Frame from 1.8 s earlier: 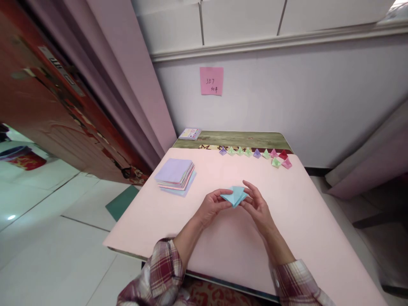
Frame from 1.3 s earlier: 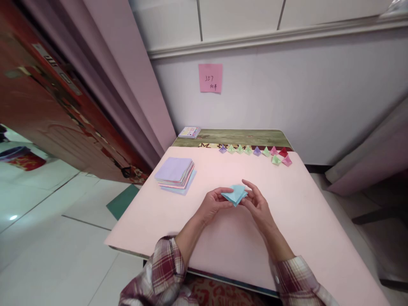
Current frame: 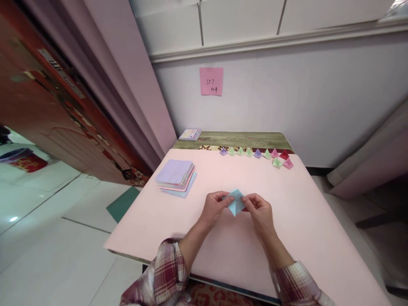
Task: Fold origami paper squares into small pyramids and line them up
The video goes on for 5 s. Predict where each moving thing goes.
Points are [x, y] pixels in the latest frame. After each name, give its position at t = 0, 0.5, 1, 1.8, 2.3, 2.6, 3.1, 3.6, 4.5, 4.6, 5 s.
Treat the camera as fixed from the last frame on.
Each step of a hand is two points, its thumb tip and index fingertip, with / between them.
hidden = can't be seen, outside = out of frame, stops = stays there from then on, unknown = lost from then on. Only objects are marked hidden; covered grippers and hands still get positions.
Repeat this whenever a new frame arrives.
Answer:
light blue origami paper: [237, 201] [230, 210] [229, 215] [226, 172] [232, 179] [229, 176] [229, 185] [231, 199] [228, 185] [227, 186] [223, 195]
left hand: [235, 197]/[235, 195] [234, 201]/[229, 203] [230, 205]/[225, 206] [223, 176]/[223, 177] [230, 182]/[230, 179] [228, 177]/[225, 178] [228, 187]/[224, 185] [230, 194]/[228, 198] [226, 182]/[225, 186] [224, 182]/[223, 186] [218, 190]/[218, 191]
right hand: [244, 198]/[245, 202] [236, 202]/[237, 197] [229, 205]/[228, 205] [237, 172]/[234, 177] [236, 172]/[235, 179] [235, 179]/[235, 180] [231, 191]/[231, 192] [235, 192]/[236, 198] [228, 194]/[230, 197] [226, 197]/[228, 199] [223, 194]/[225, 194]

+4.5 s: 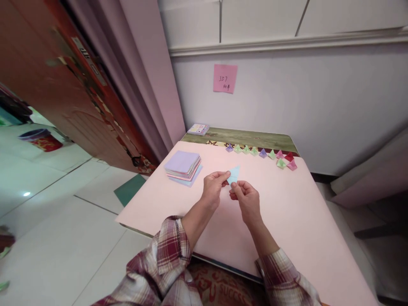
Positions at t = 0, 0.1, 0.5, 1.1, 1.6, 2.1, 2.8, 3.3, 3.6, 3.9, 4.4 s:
light blue origami paper: [233, 176] [233, 176] [228, 183] [230, 183] [231, 184] [235, 186] [238, 186] [234, 189] [229, 187] [233, 188] [238, 188]
left hand: [232, 172]/[230, 177] [230, 172]/[228, 177] [225, 178]/[224, 180] [228, 185]/[230, 184] [232, 183]/[229, 184] [234, 191]/[235, 190] [236, 193]/[238, 190] [231, 189]/[237, 186] [233, 187]/[236, 188] [236, 193]/[230, 181] [237, 191]/[233, 193]
right hand: [233, 184]/[234, 187] [231, 185]/[232, 189] [229, 182]/[230, 183] [231, 184]/[230, 184] [234, 186]/[231, 187] [239, 190]/[238, 185] [238, 190]/[237, 185] [243, 192]/[240, 185] [242, 193]/[236, 186] [244, 191]/[242, 184] [242, 191]/[239, 186]

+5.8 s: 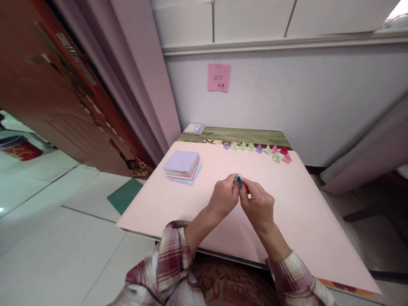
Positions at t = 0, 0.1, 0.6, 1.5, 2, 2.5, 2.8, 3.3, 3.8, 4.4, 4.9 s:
light blue origami paper: [239, 179] [240, 181] [240, 177] [237, 182] [236, 185] [244, 186] [249, 185] [249, 187] [241, 181] [243, 182] [247, 184]
left hand: [239, 183]/[243, 182] [238, 183]/[243, 180] [236, 182]/[240, 175] [231, 180]/[238, 176] [241, 185]/[233, 171] [250, 187]/[244, 189] [254, 188]/[246, 190] [250, 184]/[248, 182] [241, 189]/[239, 181] [242, 186]/[242, 182] [241, 187]/[245, 188]
right hand: [245, 184]/[241, 179] [246, 184]/[243, 178] [244, 180]/[241, 174] [246, 184]/[240, 178] [241, 181]/[239, 180] [248, 179]/[246, 185] [253, 177]/[251, 183] [249, 179]/[248, 185] [248, 185]/[245, 179] [248, 186]/[249, 183] [250, 188]/[251, 188]

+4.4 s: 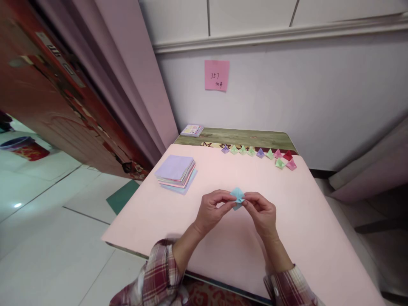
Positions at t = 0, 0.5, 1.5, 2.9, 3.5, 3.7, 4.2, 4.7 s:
light blue origami paper: [237, 198] [242, 203] [237, 199] [242, 196] [235, 199] [233, 204] [219, 199] [221, 202]
left hand: [236, 204]/[236, 199] [234, 206]/[239, 208] [235, 202]/[235, 202] [240, 197]/[239, 192] [233, 192]/[228, 187] [233, 197]/[231, 196] [214, 194]/[213, 194] [216, 200]/[215, 203]
right hand: [244, 203]/[244, 200] [245, 206]/[246, 207] [242, 202]/[243, 200] [247, 197]/[247, 193] [241, 195]/[242, 195] [235, 197]/[237, 198] [226, 198]/[225, 197] [222, 201]/[224, 198]

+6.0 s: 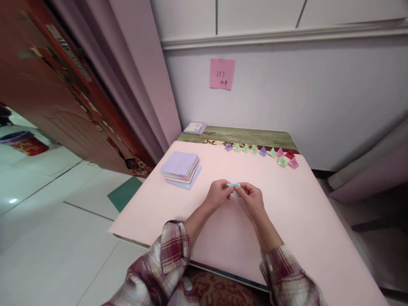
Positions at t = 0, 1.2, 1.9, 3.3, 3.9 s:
light blue origami paper: [234, 185] [247, 180] [246, 182] [240, 191] [239, 188]
left hand: [237, 188]/[233, 190] [249, 187]/[245, 193] [246, 185]/[242, 184] [242, 192]/[240, 193] [241, 190]/[235, 182]
right hand: [236, 187]/[236, 188] [252, 182]/[251, 185] [253, 181]/[251, 183] [244, 188]/[241, 193] [242, 188]/[243, 183]

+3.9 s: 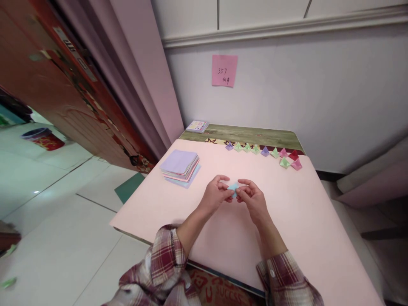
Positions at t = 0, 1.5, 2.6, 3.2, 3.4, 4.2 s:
left hand: [236, 191]/[230, 183] [236, 188]/[235, 187] [236, 191]/[234, 186] [237, 188]/[232, 179] [237, 189]/[230, 176] [228, 183]/[227, 185]
right hand: [237, 189]/[239, 184] [241, 187]/[241, 186] [239, 192]/[239, 188] [239, 188]/[241, 187] [239, 188]/[239, 185] [234, 192]/[233, 193]

